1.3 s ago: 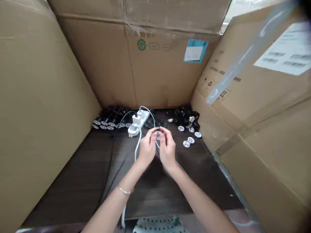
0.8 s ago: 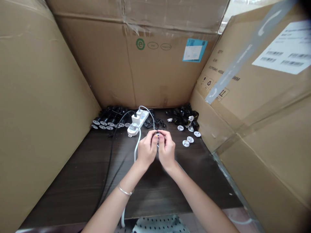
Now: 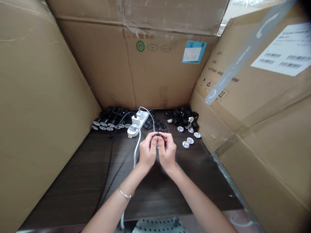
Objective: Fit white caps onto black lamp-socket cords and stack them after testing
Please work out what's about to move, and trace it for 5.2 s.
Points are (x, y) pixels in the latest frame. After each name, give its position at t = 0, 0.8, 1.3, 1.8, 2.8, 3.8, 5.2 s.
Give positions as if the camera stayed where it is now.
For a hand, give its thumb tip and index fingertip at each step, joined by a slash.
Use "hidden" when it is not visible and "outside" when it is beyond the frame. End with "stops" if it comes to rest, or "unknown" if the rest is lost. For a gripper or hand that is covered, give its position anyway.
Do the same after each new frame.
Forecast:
black lamp socket with white cap: (158, 135) (94, 100) (120, 118) stops
black lamp socket with bracket: hidden hidden hidden hidden (168, 121) (163, 130) (164, 133)
left hand: (156, 138)/(159, 135) (98, 112)/(95, 101) (126, 119)/(126, 115) (128, 122)/(129, 118) (151, 134)/(155, 128) (154, 135)/(144, 124) (154, 134)/(155, 129)
right hand: (160, 139)/(160, 135) (163, 142)/(162, 130) (164, 138)/(164, 129) (168, 135)/(167, 127) (162, 121)/(161, 119) (183, 127)/(181, 127) (181, 129)/(178, 129)

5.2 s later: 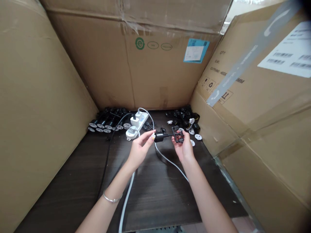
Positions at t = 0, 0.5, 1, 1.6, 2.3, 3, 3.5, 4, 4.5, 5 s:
black lamp socket with bracket: (164, 136) (163, 136) (159, 140) (144, 137) (150, 138) (152, 141) (153, 142) (152, 142) (154, 141) (155, 140)
round white cap: (154, 136) (152, 136) (149, 143) (146, 143) (153, 142) (154, 144) stops
left hand: (155, 138)/(156, 131) (155, 140)/(154, 131) (159, 149)/(154, 135) (158, 144)/(154, 140) (155, 140)/(157, 135) (158, 142)/(161, 139) (159, 142)/(161, 142) (156, 139)/(159, 141) (157, 141)/(161, 136) (157, 142)/(162, 138)
right hand: (182, 131)/(179, 132) (180, 131)/(177, 132) (174, 133)/(169, 134) (172, 132)/(171, 132) (159, 142)/(158, 138) (158, 142)/(157, 138) (157, 143)/(157, 139) (154, 148)/(155, 135) stops

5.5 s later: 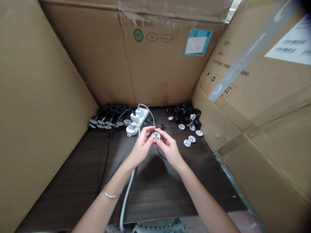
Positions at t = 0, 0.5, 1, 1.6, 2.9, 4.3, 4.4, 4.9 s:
black lamp socket with bracket: (154, 135) (154, 133) (154, 132) (153, 128) (155, 133) (92, 113) stops
round white cap: (156, 137) (155, 137) (155, 141) (154, 138) (156, 139) (88, 116) stops
left hand: (156, 136)/(156, 128) (153, 135)/(153, 123) (155, 138)/(160, 134) (156, 137)/(152, 129) (156, 139)/(159, 133) (88, 118)/(88, 109) (85, 118)/(84, 109) (150, 129)/(154, 122)
right hand: (157, 140)/(155, 130) (159, 136)/(158, 131) (158, 138)/(156, 139) (157, 139)/(155, 133) (159, 139)/(156, 133) (157, 143)/(158, 130) (158, 142)/(159, 130) (165, 136)/(161, 132)

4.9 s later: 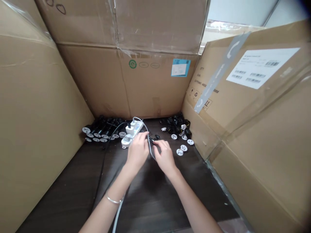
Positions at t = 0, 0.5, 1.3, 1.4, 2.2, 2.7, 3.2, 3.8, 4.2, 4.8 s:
black lamp socket with yellow wire: (174, 128) (175, 127) (160, 120) (158, 123) (136, 138) (140, 139) (145, 141) (143, 144) stops
round white cap: (164, 129) (164, 129) hidden hidden hidden (156, 132) (151, 139) (145, 142) stops
left hand: (143, 141)/(147, 134) (144, 146)/(147, 141) (143, 142)/(145, 134) (145, 143)/(145, 131) (133, 136)/(138, 132) (137, 138)/(144, 136) (143, 142)/(147, 139) stops
right hand: (157, 146)/(154, 143) (170, 133)/(171, 130) (168, 128)/(170, 127) (165, 133)/(167, 132) (163, 133)/(161, 133) (161, 134)/(159, 134) (157, 140)/(155, 140) (150, 149)/(146, 146) (150, 148)/(147, 146) (151, 149)/(149, 147)

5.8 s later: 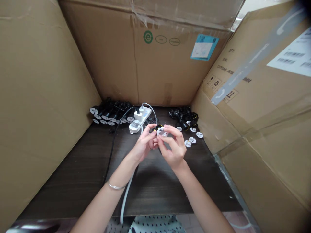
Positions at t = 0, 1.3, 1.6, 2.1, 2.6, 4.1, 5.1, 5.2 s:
left hand: (158, 131)/(157, 127) (159, 133)/(160, 128) (159, 133)/(161, 129) (157, 130)/(162, 127) (156, 129)/(161, 128) (159, 132)/(163, 131) (157, 131)/(160, 133) (156, 131)/(160, 133)
right hand: (161, 139)/(159, 139) (162, 139)/(161, 138) (161, 137)/(160, 136) (161, 139)/(161, 133) (161, 138)/(164, 129) (164, 132)/(163, 133) (161, 135)/(161, 133) (160, 136)/(161, 132)

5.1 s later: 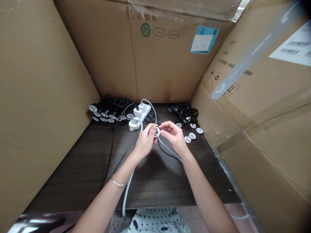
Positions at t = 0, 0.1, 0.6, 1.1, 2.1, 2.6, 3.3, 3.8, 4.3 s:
left hand: (156, 127)/(160, 129) (156, 127)/(159, 129) (161, 130)/(163, 127) (160, 129)/(162, 127) (156, 127)/(159, 128) (157, 128)/(159, 128) (156, 128)/(158, 122) (158, 129)/(160, 124) (156, 127)/(159, 125)

